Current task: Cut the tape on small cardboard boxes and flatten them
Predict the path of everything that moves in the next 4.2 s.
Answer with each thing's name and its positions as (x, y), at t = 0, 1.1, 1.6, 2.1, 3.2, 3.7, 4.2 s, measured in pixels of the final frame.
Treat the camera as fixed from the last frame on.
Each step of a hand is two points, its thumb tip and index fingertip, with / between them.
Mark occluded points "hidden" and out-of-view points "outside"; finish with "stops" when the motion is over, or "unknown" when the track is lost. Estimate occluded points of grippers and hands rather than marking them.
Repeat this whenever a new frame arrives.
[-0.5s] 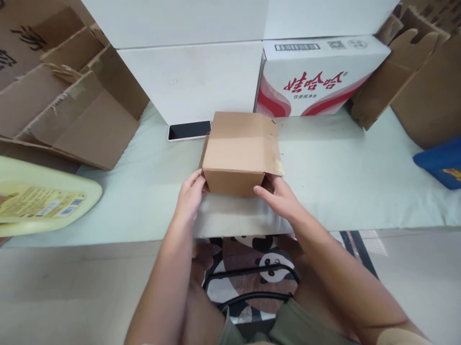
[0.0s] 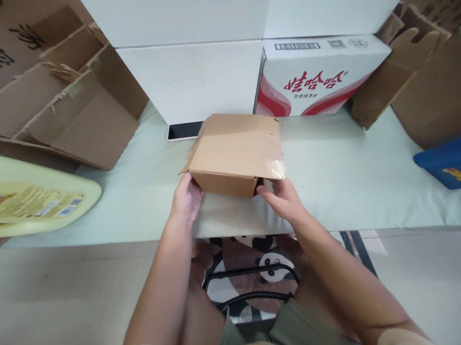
right hand: (256, 186)/(255, 175) (267, 185)/(265, 180) (265, 184)/(263, 180) (264, 184)/(261, 177) unknown

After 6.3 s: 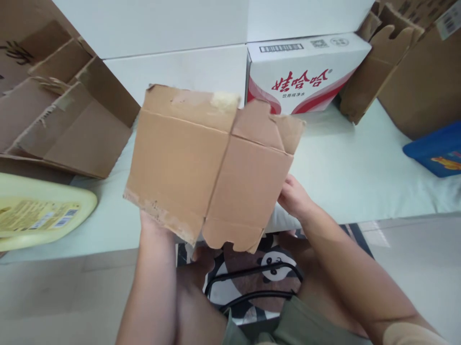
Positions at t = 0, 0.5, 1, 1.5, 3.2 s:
small brown cardboard box: (210, 168) (201, 175) outside outside hidden
narrow taped cardboard box: (66, 129) (66, 129) (66, 129) (66, 129) (121, 153)
left hand: (145, 176)/(167, 178) (123, 192)/(155, 179) (136, 195)/(157, 184) (144, 183)/(162, 178) outside/(10, 263)
right hand: (268, 176)/(262, 174) (267, 194)/(264, 189) outside (425, 114)/(423, 114) (114, 174)/(130, 180)

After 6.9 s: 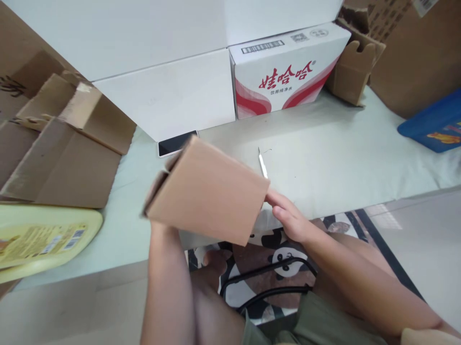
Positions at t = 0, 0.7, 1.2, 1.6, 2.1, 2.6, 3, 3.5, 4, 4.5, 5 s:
narrow taped cardboard box: (207, 192) (233, 160) (228, 169) (228, 169) (224, 171) (229, 169) (232, 171) stops
white utility knife: (263, 165) (263, 165) (263, 165) (263, 165) (263, 165) (262, 166) (286, 163) (291, 196) (276, 211) (278, 224) (272, 232)
left hand: (167, 178)/(170, 178) (201, 179)/(212, 191) (218, 191)/(218, 189) unknown
right hand: (272, 208)/(245, 195) (273, 225)/(253, 205) (275, 222)/(258, 203) (264, 202)/(255, 189) (263, 196)/(263, 185) (272, 176)/(262, 171) (280, 170)/(284, 169) (294, 207)/(288, 201) (274, 218)/(263, 207) (267, 221)/(256, 203) (258, 219)/(251, 205)

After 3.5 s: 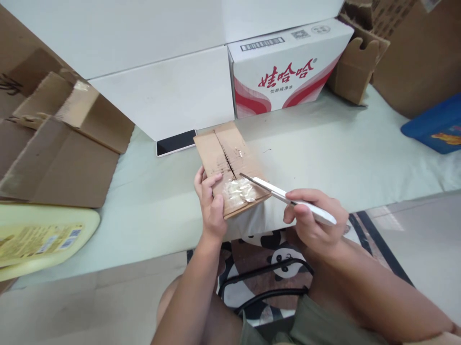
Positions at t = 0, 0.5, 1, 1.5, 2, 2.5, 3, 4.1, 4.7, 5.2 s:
white utility knife: (290, 199) (266, 215) (265, 228) (265, 239) (260, 239) (268, 236) (271, 237) (275, 234) stops
right hand: (292, 210)/(286, 204) (271, 222)/(260, 210) (264, 224)/(253, 206) (255, 222)/(248, 207) (247, 216)/(245, 212) (254, 219)/(251, 214) (255, 219)/(252, 214) (260, 224)/(257, 219) stops

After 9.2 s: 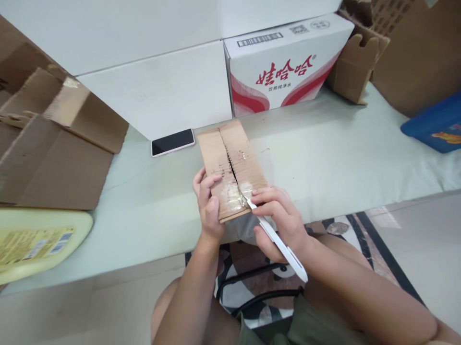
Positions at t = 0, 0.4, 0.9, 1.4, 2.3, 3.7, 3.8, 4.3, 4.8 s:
white utility knife: (276, 238) (277, 238) (276, 238) (275, 238) (275, 238) (282, 235) (293, 234) (305, 192) (292, 194)
right hand: (258, 226)/(254, 219) (258, 225)/(253, 219) (257, 226)/(252, 219) (257, 226)/(254, 219) (257, 225)/(254, 219) (263, 224)/(259, 218) (278, 227)/(271, 220) (324, 176)/(289, 179) (271, 192)/(276, 183)

